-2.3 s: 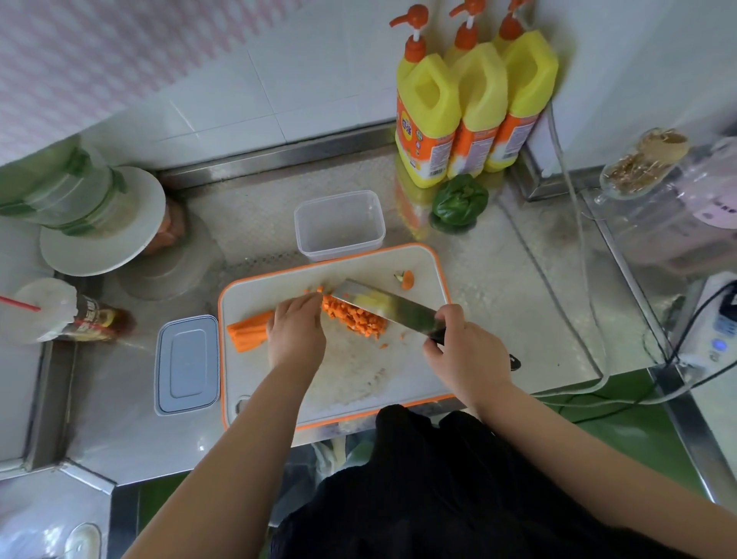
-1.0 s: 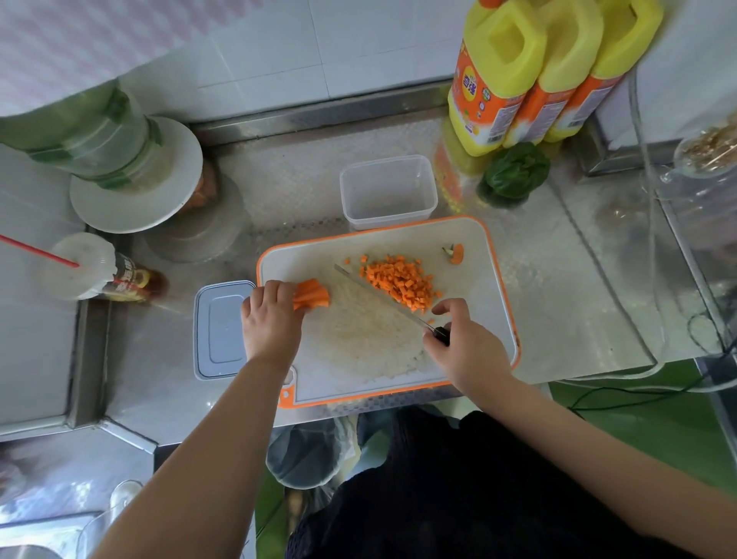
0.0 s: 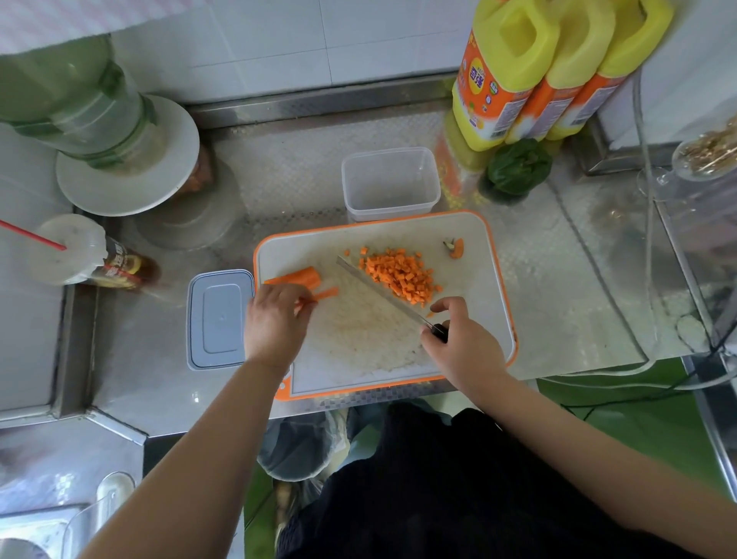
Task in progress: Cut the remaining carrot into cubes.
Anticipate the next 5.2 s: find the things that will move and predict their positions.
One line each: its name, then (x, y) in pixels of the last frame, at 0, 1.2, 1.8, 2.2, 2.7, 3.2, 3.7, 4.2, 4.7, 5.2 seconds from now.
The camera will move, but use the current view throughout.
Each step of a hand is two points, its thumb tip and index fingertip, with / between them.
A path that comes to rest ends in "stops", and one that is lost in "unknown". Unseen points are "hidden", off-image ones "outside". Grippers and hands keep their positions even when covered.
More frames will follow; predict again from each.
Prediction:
kitchen knife with black handle: (394, 299) (367, 323) (361, 326) (358, 326) (357, 329) (354, 330) (358, 331) stops
carrot slab: (313, 297) (350, 331) stops
left hand: (311, 303)/(306, 301) (340, 346)/(336, 336) (350, 335)/(348, 335) (349, 332)/(349, 333) (347, 339)/(346, 338) (346, 339)/(347, 337) (341, 349)/(344, 341) (341, 344)/(345, 340) (341, 348)/(344, 340) (342, 348)/(341, 348)
right hand: (424, 325)/(435, 308) (395, 329)/(413, 337) (396, 333)/(410, 344) (421, 333)/(400, 331) (392, 336)/(406, 340) (423, 343)/(400, 339) (386, 339)/(405, 344) (407, 346)/(404, 349) (402, 347)/(397, 347) (400, 345)/(397, 345)

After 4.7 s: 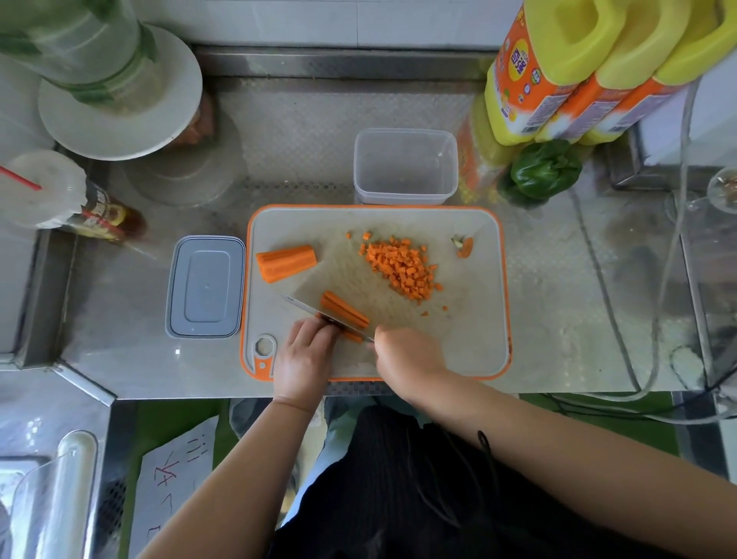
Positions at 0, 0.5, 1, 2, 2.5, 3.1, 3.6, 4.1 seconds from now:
kitchen knife with black handle: (343, 324) (348, 326) (379, 288) (395, 283) (398, 286) (408, 285) (400, 288) (395, 292)
carrot slab: (343, 316) (343, 316) (342, 314) (357, 296) (354, 295) (361, 298) (356, 305) (351, 302)
left hand: (329, 335)/(334, 327) (330, 336)/(329, 336) (327, 323)/(328, 285) (347, 305)/(347, 280) (329, 295)/(329, 271) (365, 308)/(366, 290) (363, 308)/(353, 302) (360, 303)/(343, 295)
right hand: (393, 344)/(388, 343) (391, 342)/(388, 341) (400, 315)/(410, 317) (414, 313)/(422, 312) (417, 317)/(424, 320) (426, 316)/(434, 315) (423, 320)/(427, 322) (421, 320)/(424, 324)

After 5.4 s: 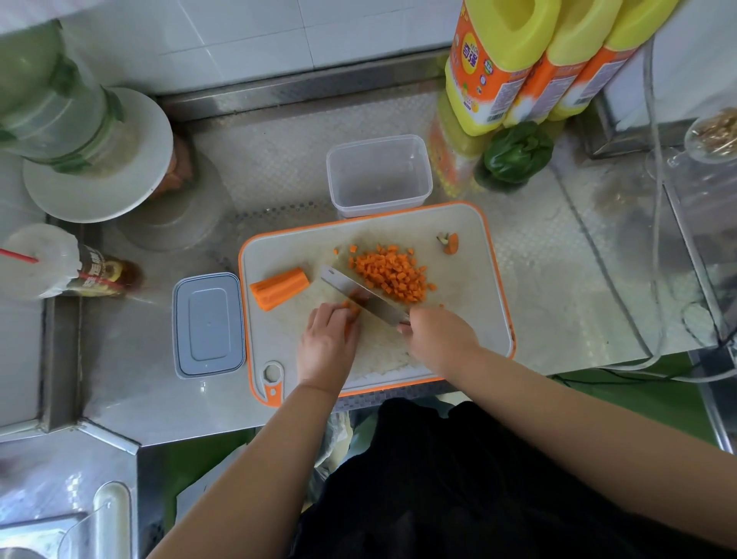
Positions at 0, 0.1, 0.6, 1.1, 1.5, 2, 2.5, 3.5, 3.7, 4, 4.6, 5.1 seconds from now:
kitchen knife with black handle: (375, 303) (378, 299) (374, 320) (372, 315) (365, 322) (369, 322) (370, 310) (367, 314) (359, 332) (358, 337) (357, 338) (353, 316)
carrot slab: (348, 312) (348, 311) (352, 315) (349, 320) (350, 317) (349, 321) (350, 334) (347, 338) (347, 333) (351, 322) (350, 329) (346, 349)
left hand: (354, 317)/(350, 319) (355, 319)/(350, 320) (355, 320)/(349, 322) (352, 329)/(346, 328) (356, 328)/(349, 332) (355, 335)/(351, 335) (354, 334)/(351, 337) (350, 338)/(346, 339) (348, 346)/(344, 343) (350, 344)/(347, 343) (346, 348)/(342, 348) (343, 347)/(343, 347)
right hand: (402, 323)/(414, 333) (403, 318)/(416, 328) (426, 344)/(416, 338) (405, 331)/(413, 337) (423, 346)/(413, 343) (401, 335)/(409, 340) (395, 334)/(405, 340) (390, 334)/(401, 342) (389, 345)/(398, 350) (403, 356)/(399, 356) (390, 352)/(397, 355) (384, 342)/(392, 349)

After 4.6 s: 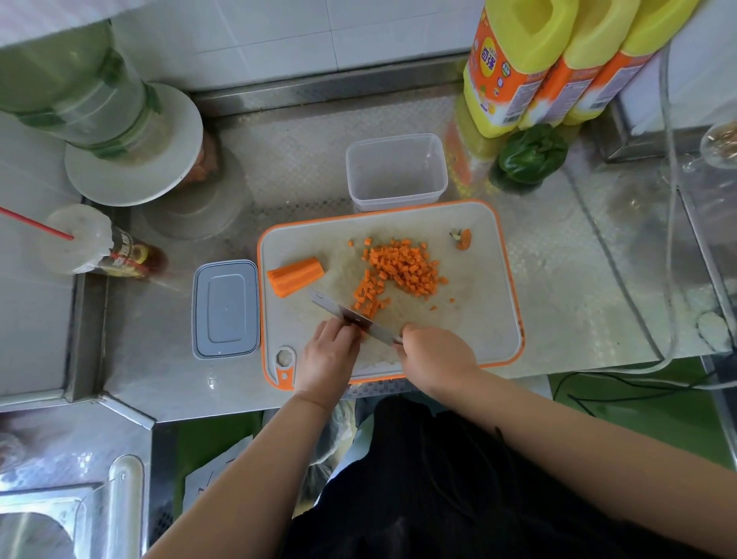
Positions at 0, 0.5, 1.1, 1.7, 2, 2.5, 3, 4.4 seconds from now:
kitchen knife with black handle: (368, 326) (365, 305) (357, 329) (364, 323) (364, 337) (393, 280) (401, 294) (407, 274)
carrot slab: (362, 318) (357, 337) (359, 333) (352, 334) hidden hidden hidden hidden
left hand: (357, 336)/(353, 336) (354, 336)/(353, 336) (351, 339)/(353, 339) (323, 342)/(331, 335) (309, 333)/(315, 324) (311, 326)/(313, 302) (345, 319)/(391, 272) (306, 285)/(290, 255)
right hand: (400, 340)/(407, 344) (394, 331)/(401, 339) (396, 351)/(395, 350) (390, 339)/(402, 345) (390, 348)/(404, 357) (417, 295)/(433, 303) (438, 330)/(445, 313) (437, 303)/(437, 291)

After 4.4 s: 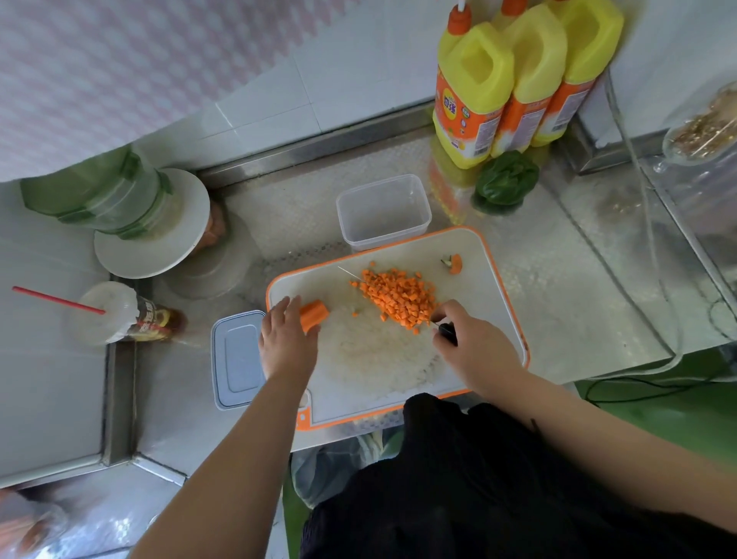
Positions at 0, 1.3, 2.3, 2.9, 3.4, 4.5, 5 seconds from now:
kitchen knife with black handle: (403, 304) (378, 319) (368, 343) (364, 351) (363, 357) stops
carrot slab: (309, 317) (341, 350) (365, 366) stops
left hand: (314, 327)/(296, 300) (344, 357)/(337, 345) (366, 385)/(350, 358) (356, 385)/(363, 369) (364, 369)/(365, 371) (365, 378)/(363, 378) (364, 374)/(366, 375)
right hand: (434, 328)/(434, 317) (410, 341)/(410, 327) (395, 347)/(411, 353) (396, 358)/(412, 365) (425, 370)/(408, 369) (395, 366)/(412, 374) (423, 375)/(407, 372)

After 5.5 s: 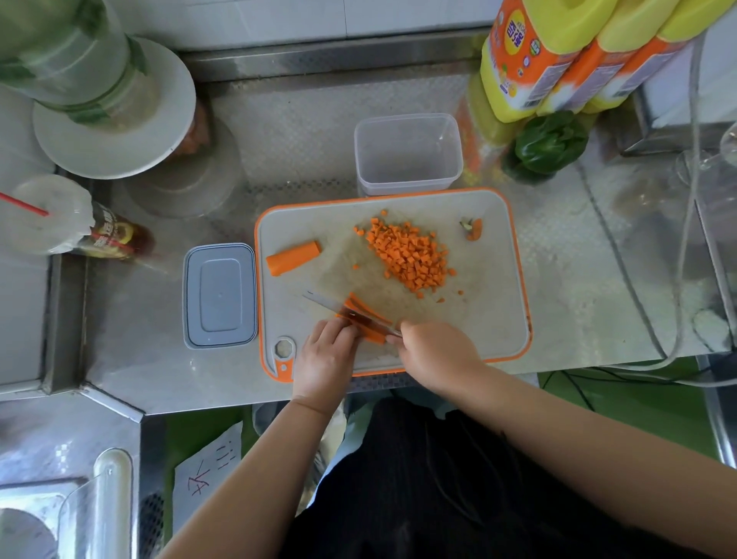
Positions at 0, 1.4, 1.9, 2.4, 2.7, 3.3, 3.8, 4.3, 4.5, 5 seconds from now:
kitchen knife with black handle: (365, 320) (363, 325) (362, 325) (363, 320) (364, 326) (375, 331) (395, 343) (379, 305) (403, 291) (409, 288)
carrot slab: (365, 320) (367, 320) (367, 318) (369, 319) (367, 319) (377, 326) (382, 330) (382, 327) (371, 325) (360, 322)
left hand: (352, 335)/(353, 333) (352, 336)/(354, 332) (350, 334)/(353, 330) (352, 339)/(354, 333) (354, 344)/(353, 337) (376, 319)/(359, 319) (397, 304)/(382, 299) (348, 324)/(349, 318) (354, 348)/(364, 311) (361, 335)/(350, 312)
right hand: (390, 333)/(408, 342) (394, 339)/(408, 349) (398, 344)/(403, 345) (390, 338)/(400, 337) (400, 339)/(403, 337) (408, 362)/(403, 323) (421, 354)/(404, 314) (418, 328)/(415, 324) (429, 315)/(429, 310) (437, 310)/(439, 308)

